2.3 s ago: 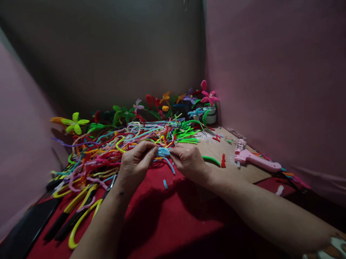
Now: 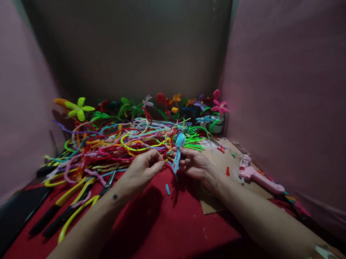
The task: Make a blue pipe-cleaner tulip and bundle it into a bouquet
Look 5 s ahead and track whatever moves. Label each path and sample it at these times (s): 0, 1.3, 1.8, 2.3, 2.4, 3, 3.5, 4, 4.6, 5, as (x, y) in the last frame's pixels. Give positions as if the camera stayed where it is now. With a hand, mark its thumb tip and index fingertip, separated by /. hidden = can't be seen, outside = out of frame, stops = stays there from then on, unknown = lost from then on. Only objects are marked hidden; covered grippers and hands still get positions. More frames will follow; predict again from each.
blue pipe-cleaner tulip: (180, 143) (178, 145) (177, 145) (176, 147) (176, 148) (176, 147) (174, 149) (176, 148) (175, 149) (178, 151)
left hand: (165, 162)/(162, 167) (169, 166)/(172, 168) (169, 165)/(168, 162) (169, 166)/(167, 161) (170, 166)/(167, 162) (176, 163)/(176, 171) (173, 165)/(174, 172) (174, 161)/(172, 153) (168, 161)/(171, 158) (172, 165)/(174, 161)
right hand: (179, 149)/(177, 148) (173, 154)/(171, 154) (172, 158)/(169, 157) (171, 158)/(168, 158) (171, 158)/(169, 158) (172, 159)/(170, 160) (172, 160)/(170, 162) (173, 159)/(172, 158) (174, 161)/(173, 154) (176, 153)/(176, 153)

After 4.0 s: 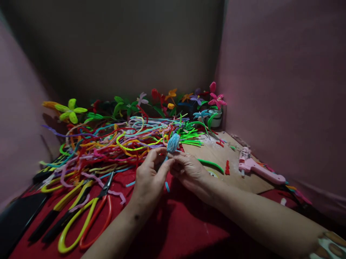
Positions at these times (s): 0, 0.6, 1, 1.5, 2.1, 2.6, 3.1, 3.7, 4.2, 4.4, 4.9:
blue pipe-cleaner tulip: (173, 145) (172, 146) (175, 148) (175, 147) (159, 143) (158, 144) (152, 142) (147, 142) (154, 143) (154, 144) (166, 147)
small yellowish tape roll: (213, 174) (213, 174) (213, 174) (213, 174) (213, 174) (210, 178) (174, 163) (171, 164) (174, 177) (176, 177) hidden
left hand: (171, 159)/(169, 151) (165, 159)/(168, 155) (169, 162)/(172, 158) (169, 162)/(172, 159) (160, 155)/(158, 157) (160, 155)/(157, 157) (154, 155)/(155, 153) (149, 153)/(152, 154) (155, 156)/(157, 156) (156, 156)/(157, 156) (167, 159)/(167, 163)
right hand: (169, 156)/(170, 155) (171, 159)/(169, 152) (173, 151)/(172, 150) (172, 153)/(171, 151) (205, 165)/(200, 161) (207, 183)/(197, 162) (170, 172)/(169, 145) (166, 164)/(164, 159) (165, 169)/(167, 167) (165, 166)/(170, 166) (169, 161)/(169, 164)

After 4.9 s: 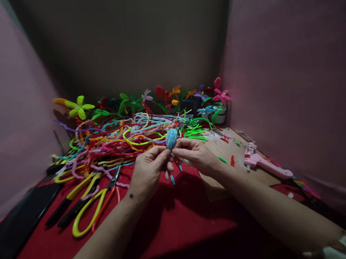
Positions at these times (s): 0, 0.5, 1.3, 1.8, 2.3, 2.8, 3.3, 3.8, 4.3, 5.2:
blue pipe-cleaner tulip: (171, 140) (170, 141) (170, 142) (173, 145) (177, 146) (177, 145) (178, 147) (181, 149) (183, 145) (182, 143)
left hand: (173, 151)/(173, 155) (171, 151)/(171, 156) (172, 153)/(171, 154) (176, 154)/(174, 159) (177, 156)/(177, 160) (177, 155)/(177, 160) (175, 155)/(174, 163) (175, 156)/(176, 164) (176, 153)/(177, 158) (174, 155)/(175, 151)
right hand: (175, 152)/(175, 156) (176, 152)/(175, 157) (177, 154)/(172, 154) (177, 155)/(170, 141) (177, 156)/(179, 132) (178, 156)/(181, 132) (174, 158)/(175, 145) (176, 164)/(172, 157) (177, 157)/(176, 154) (176, 156)/(174, 154)

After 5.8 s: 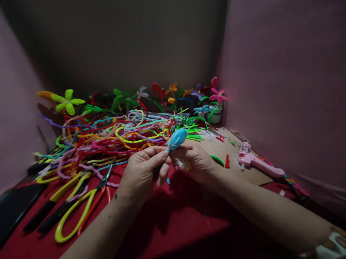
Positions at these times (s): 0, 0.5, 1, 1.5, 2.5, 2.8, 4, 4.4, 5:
left hand: (170, 152)/(170, 156) (171, 154)/(173, 162) (169, 156)/(172, 158) (172, 155)/(174, 164) (176, 156)/(175, 166) (175, 158)/(176, 160) (175, 155)/(173, 154) (175, 158)/(173, 156) (173, 155)/(171, 162)
right hand: (172, 153)/(170, 152) (174, 153)/(172, 153) (173, 151)/(172, 151) (175, 156)/(175, 157) (176, 153)/(174, 152) (175, 151)/(173, 148) (177, 148)/(176, 147) (174, 151)/(174, 149) (175, 154)/(171, 151)

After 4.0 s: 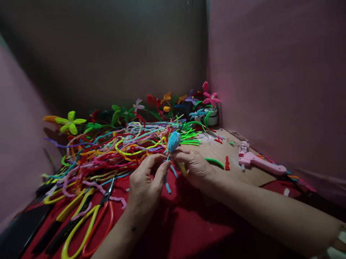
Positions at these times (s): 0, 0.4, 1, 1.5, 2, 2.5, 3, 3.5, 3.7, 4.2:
left hand: (171, 164)/(169, 163) (171, 166)/(169, 164) (168, 163)/(167, 171) (169, 164)/(168, 172) (170, 168)/(171, 168) (168, 164)/(170, 173) (172, 169)/(172, 174) (169, 164)/(169, 172) (167, 165)/(168, 172) (172, 169)/(171, 174)
right hand: (171, 157)/(171, 156) (169, 160)/(168, 158) (169, 163)/(166, 160) (172, 165)/(170, 163) (171, 161)/(168, 157) (170, 164)/(169, 161) (170, 161)/(170, 156) (170, 164)/(166, 158) (169, 163)/(165, 159) (171, 160)/(172, 160)

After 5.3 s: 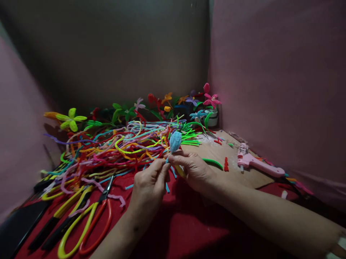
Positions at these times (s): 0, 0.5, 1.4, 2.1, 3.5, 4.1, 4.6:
blue pipe-cleaner tulip: (175, 142) (175, 144) (169, 141) (174, 136) (173, 133) (173, 133) (169, 134)
small yellowish tape roll: (180, 170) (181, 170) hidden hidden (176, 156) (177, 156) (175, 160)
left hand: (171, 167)/(169, 176) (169, 164)/(170, 171) (161, 156)/(161, 160) (167, 151)/(166, 157) (165, 155)/(168, 159) (171, 159)/(166, 148) (164, 152)/(166, 158)
right hand: (170, 159)/(168, 155) (169, 161)/(163, 158) (161, 150)/(159, 149) (165, 148)/(163, 146) (169, 149)/(164, 148) (168, 145)/(168, 144) (165, 150)/(163, 146)

